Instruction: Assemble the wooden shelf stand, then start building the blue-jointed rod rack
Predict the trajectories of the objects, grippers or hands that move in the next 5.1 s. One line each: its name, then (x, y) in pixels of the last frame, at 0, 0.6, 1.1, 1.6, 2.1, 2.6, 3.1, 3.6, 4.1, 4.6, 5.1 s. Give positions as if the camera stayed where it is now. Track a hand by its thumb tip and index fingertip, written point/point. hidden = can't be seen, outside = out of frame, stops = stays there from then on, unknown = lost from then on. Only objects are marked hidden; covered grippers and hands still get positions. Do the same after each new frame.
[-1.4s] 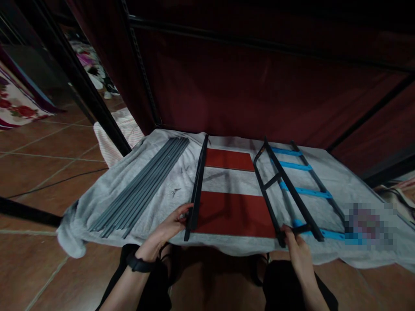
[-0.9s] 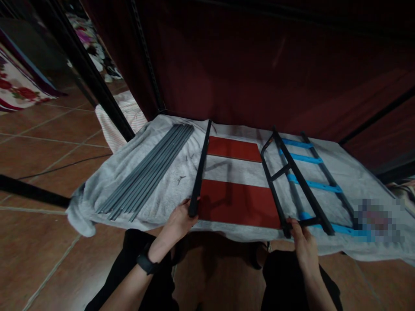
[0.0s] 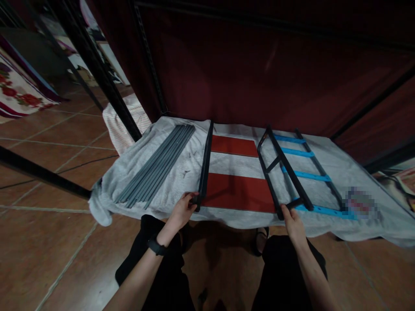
red-brown wooden shelf board: (239, 193) (239, 193) (239, 193) (239, 193) (239, 193) (239, 193) (233, 191) (238, 189) (242, 201) stops
left hand: (196, 206)/(199, 196) (192, 205)/(197, 203) (191, 205)/(195, 205) (192, 206)/(195, 204) (192, 207)/(197, 203) (199, 202)/(201, 202) unknown
right hand: (284, 207)/(280, 209) (232, 196)/(231, 184) (190, 183)/(189, 179) (189, 185)/(189, 181) (190, 184)/(190, 180) (213, 174)/(208, 174) (229, 175)/(231, 176) (235, 179)/(236, 177) (237, 197)/(238, 196) (224, 196)/(216, 181) (212, 195)/(197, 178)

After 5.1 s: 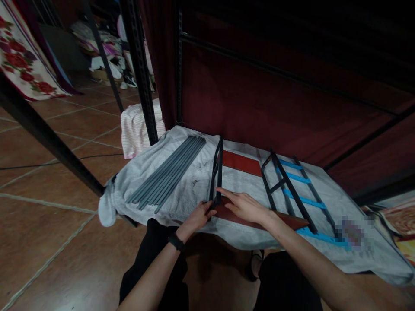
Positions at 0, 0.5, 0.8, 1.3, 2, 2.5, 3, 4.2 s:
left hand: (215, 212)/(217, 209) (216, 213)/(217, 213) (216, 214)/(217, 213) (212, 217)/(216, 210) (205, 216)/(209, 216) (208, 218)/(213, 209) unknown
right hand: (228, 206)/(216, 188) (229, 207)/(216, 193) (222, 208)/(213, 195) (220, 206)/(215, 199) (225, 208)/(214, 191) stops

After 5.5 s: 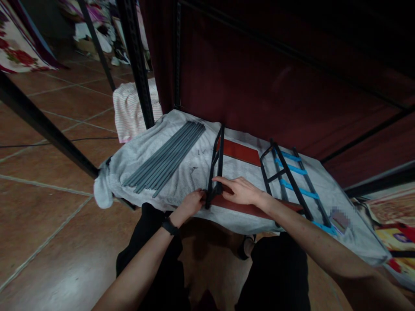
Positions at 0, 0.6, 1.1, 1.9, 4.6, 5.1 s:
black metal side frame: (216, 164) (216, 163) (215, 164) (212, 164) (222, 167) (225, 166)
red-brown wooden shelf board: (254, 206) (254, 204) (252, 205) (248, 207) (261, 208) (264, 207)
small dark screw: hidden (192, 169) (193, 165) hidden hidden (234, 187)
left hand: (202, 202)/(207, 200) (202, 198)/(206, 196) (194, 169)/(195, 169) unknown
right hand: (224, 193)/(213, 178) (226, 193)/(213, 178) (224, 193)/(212, 177) (224, 195)/(216, 175) (224, 193)/(219, 191) (226, 193)/(219, 191)

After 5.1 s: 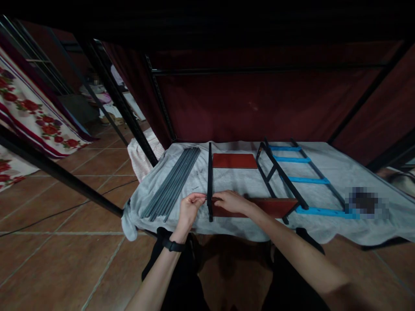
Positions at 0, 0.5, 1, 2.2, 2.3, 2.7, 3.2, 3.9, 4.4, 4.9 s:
black metal side frame: (210, 181) (209, 181) (207, 178) (200, 182) (200, 182) (202, 180) (206, 182) (209, 181) stops
red-brown wooden shelf board: (254, 207) (253, 208) (253, 208) (244, 212) (244, 213) (244, 210) (250, 209) (254, 208) stops

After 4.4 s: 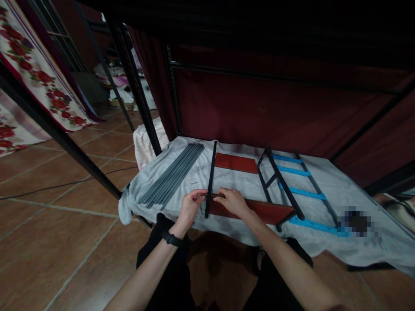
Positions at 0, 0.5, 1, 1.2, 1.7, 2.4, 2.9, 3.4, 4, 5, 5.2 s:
left hand: (208, 197)/(207, 192) (207, 195)/(205, 196) (205, 194)/(205, 194) (206, 194)/(204, 199) (207, 193)/(205, 190) (207, 196)/(205, 196) (206, 194)/(206, 197) (206, 193)/(204, 201) (206, 195)/(205, 199) stops

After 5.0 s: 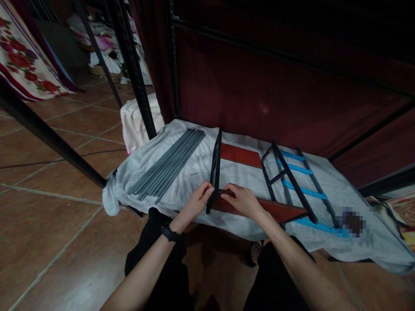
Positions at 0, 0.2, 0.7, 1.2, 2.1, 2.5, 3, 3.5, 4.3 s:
black metal side frame: (215, 169) (215, 169) (215, 170) (216, 168) (217, 166) (214, 169) (214, 169) (214, 169) (223, 162)
left hand: (213, 189)/(211, 194) (213, 191)/(213, 193) (213, 190)/(212, 194) (214, 189)/(212, 192) (215, 187)/(212, 189) (206, 190)/(207, 191) (201, 205)/(205, 207) (200, 205)/(205, 204) (224, 188)/(224, 177)
right hand: (223, 196)/(223, 193) (223, 196)/(223, 194) (223, 195)/(222, 194) (222, 195)/(222, 192) (241, 196)/(244, 196) (242, 197)/(244, 198) (242, 199)/(245, 200) (244, 201)/(244, 192) (286, 225)/(282, 221)

